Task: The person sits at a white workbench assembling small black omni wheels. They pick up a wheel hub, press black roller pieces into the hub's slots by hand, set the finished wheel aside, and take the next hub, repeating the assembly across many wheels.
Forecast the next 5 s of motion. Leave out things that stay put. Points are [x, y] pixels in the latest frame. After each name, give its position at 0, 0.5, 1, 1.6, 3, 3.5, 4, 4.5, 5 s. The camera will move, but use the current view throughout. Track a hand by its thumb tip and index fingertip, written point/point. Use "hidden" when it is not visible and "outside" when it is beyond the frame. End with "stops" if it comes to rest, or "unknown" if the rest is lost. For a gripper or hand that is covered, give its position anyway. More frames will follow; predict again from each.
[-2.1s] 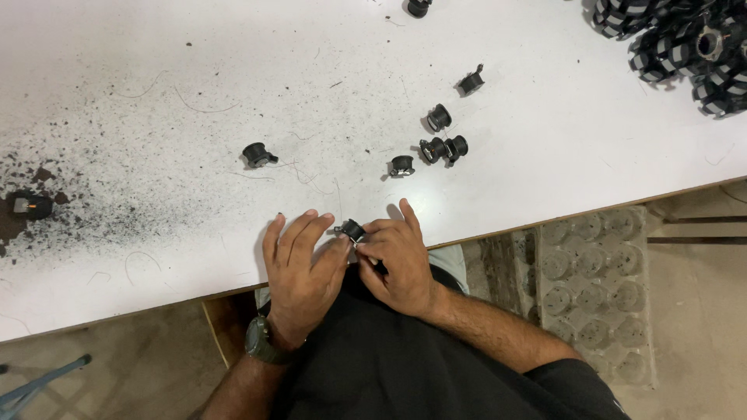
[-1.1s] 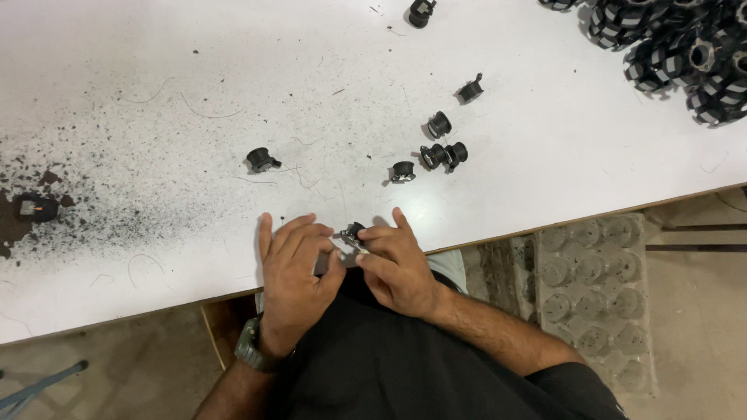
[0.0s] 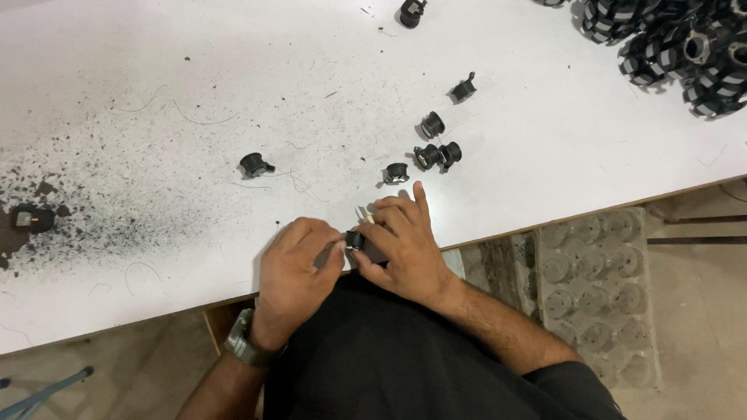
black plastic bobbin: [353, 240] [351, 237] [348, 239] [350, 238] [398, 187] stops
black plastic bobbin: [253, 165] [253, 165] [253, 165] [253, 165] [344, 235] [356, 233] stops
small pale-handled blade tool: [366, 216] [366, 260] [369, 264] [370, 264] [363, 213] [374, 218] [371, 257] [370, 259] hidden
left hand: [341, 244]/[339, 236] [341, 250]/[336, 249] [342, 253]/[337, 251] [344, 252]/[339, 249] [338, 254]/[339, 214] [344, 248]/[342, 241] [341, 246]/[338, 240] [351, 248]/[348, 248] [341, 246]/[340, 241]
right hand: [357, 257]/[357, 229] [364, 267]/[363, 254] [364, 265]/[364, 255] [366, 264]/[367, 256] [353, 252]/[355, 226] [358, 252]/[369, 230] [364, 262]/[366, 248] [363, 259]/[361, 247] [361, 263]/[362, 258]

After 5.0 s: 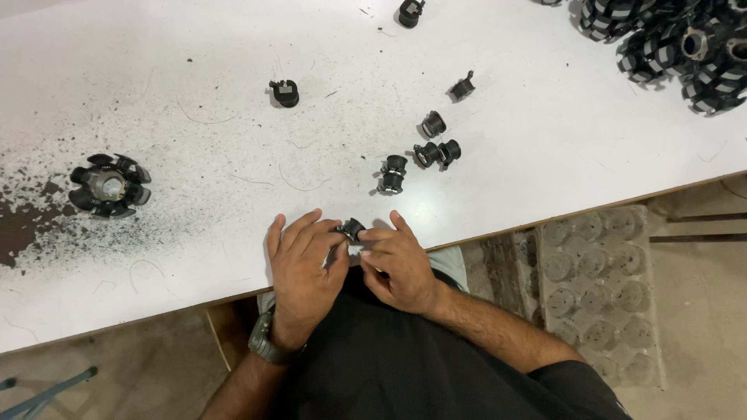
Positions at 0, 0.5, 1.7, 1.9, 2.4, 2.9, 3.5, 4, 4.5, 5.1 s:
black plastic bobbin: [353, 230] [352, 229] [352, 241] [351, 241] [358, 238] [359, 239] [397, 179] stops
black plastic bobbin: [285, 93] [285, 93] [285, 93] [285, 93] [285, 93] [285, 93] [285, 93] [335, 194] [351, 241] [350, 245]
small pale-handled blade tool: hidden hidden [365, 218] [365, 218] [372, 261] [373, 261] [395, 191] [389, 201] [365, 221] [371, 265]
left hand: [342, 243]/[340, 239] [338, 243]/[338, 235] [346, 255]/[345, 245] [337, 243]/[333, 238] [346, 249]/[337, 248] [345, 249]/[338, 249] [310, 144]/[279, 132] [353, 205]/[330, 193] [345, 262]/[352, 237] [338, 255]/[339, 251]
right hand: [362, 261]/[363, 255] [364, 255]/[361, 249] [355, 256]/[358, 230] [358, 256]/[360, 230] [366, 263]/[363, 251] [366, 263]/[366, 254] [401, 207]/[398, 194] [376, 237]/[378, 211] [353, 259]/[361, 231] [361, 269]/[361, 255]

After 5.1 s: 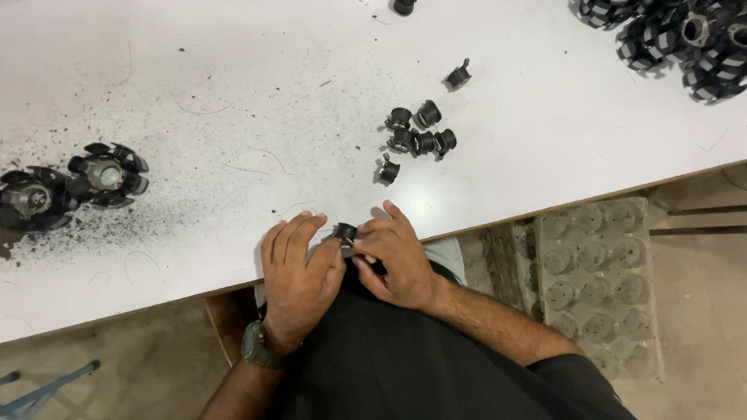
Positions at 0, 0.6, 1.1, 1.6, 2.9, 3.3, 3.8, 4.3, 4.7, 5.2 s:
small pale-handled blade tool: [366, 255] [362, 253] [364, 252] hidden hidden hidden [361, 239] [357, 209] [351, 213] [363, 206]
left hand: [333, 245]/[334, 241] [331, 275]/[322, 259] [329, 239]/[328, 234] [328, 246]/[327, 238] [330, 239]/[326, 237] [329, 243]/[328, 240] [329, 245]/[316, 224] [325, 244]/[322, 236] [329, 247]/[328, 239] [323, 245]/[318, 243]
right hand: [357, 259]/[356, 245] [355, 256]/[354, 247] [357, 256]/[355, 246] [355, 254]/[350, 243] [352, 252]/[348, 242] [352, 258]/[348, 252] [359, 251]/[348, 246] [344, 247]/[348, 220] [341, 250]/[343, 222] [351, 247]/[353, 220]

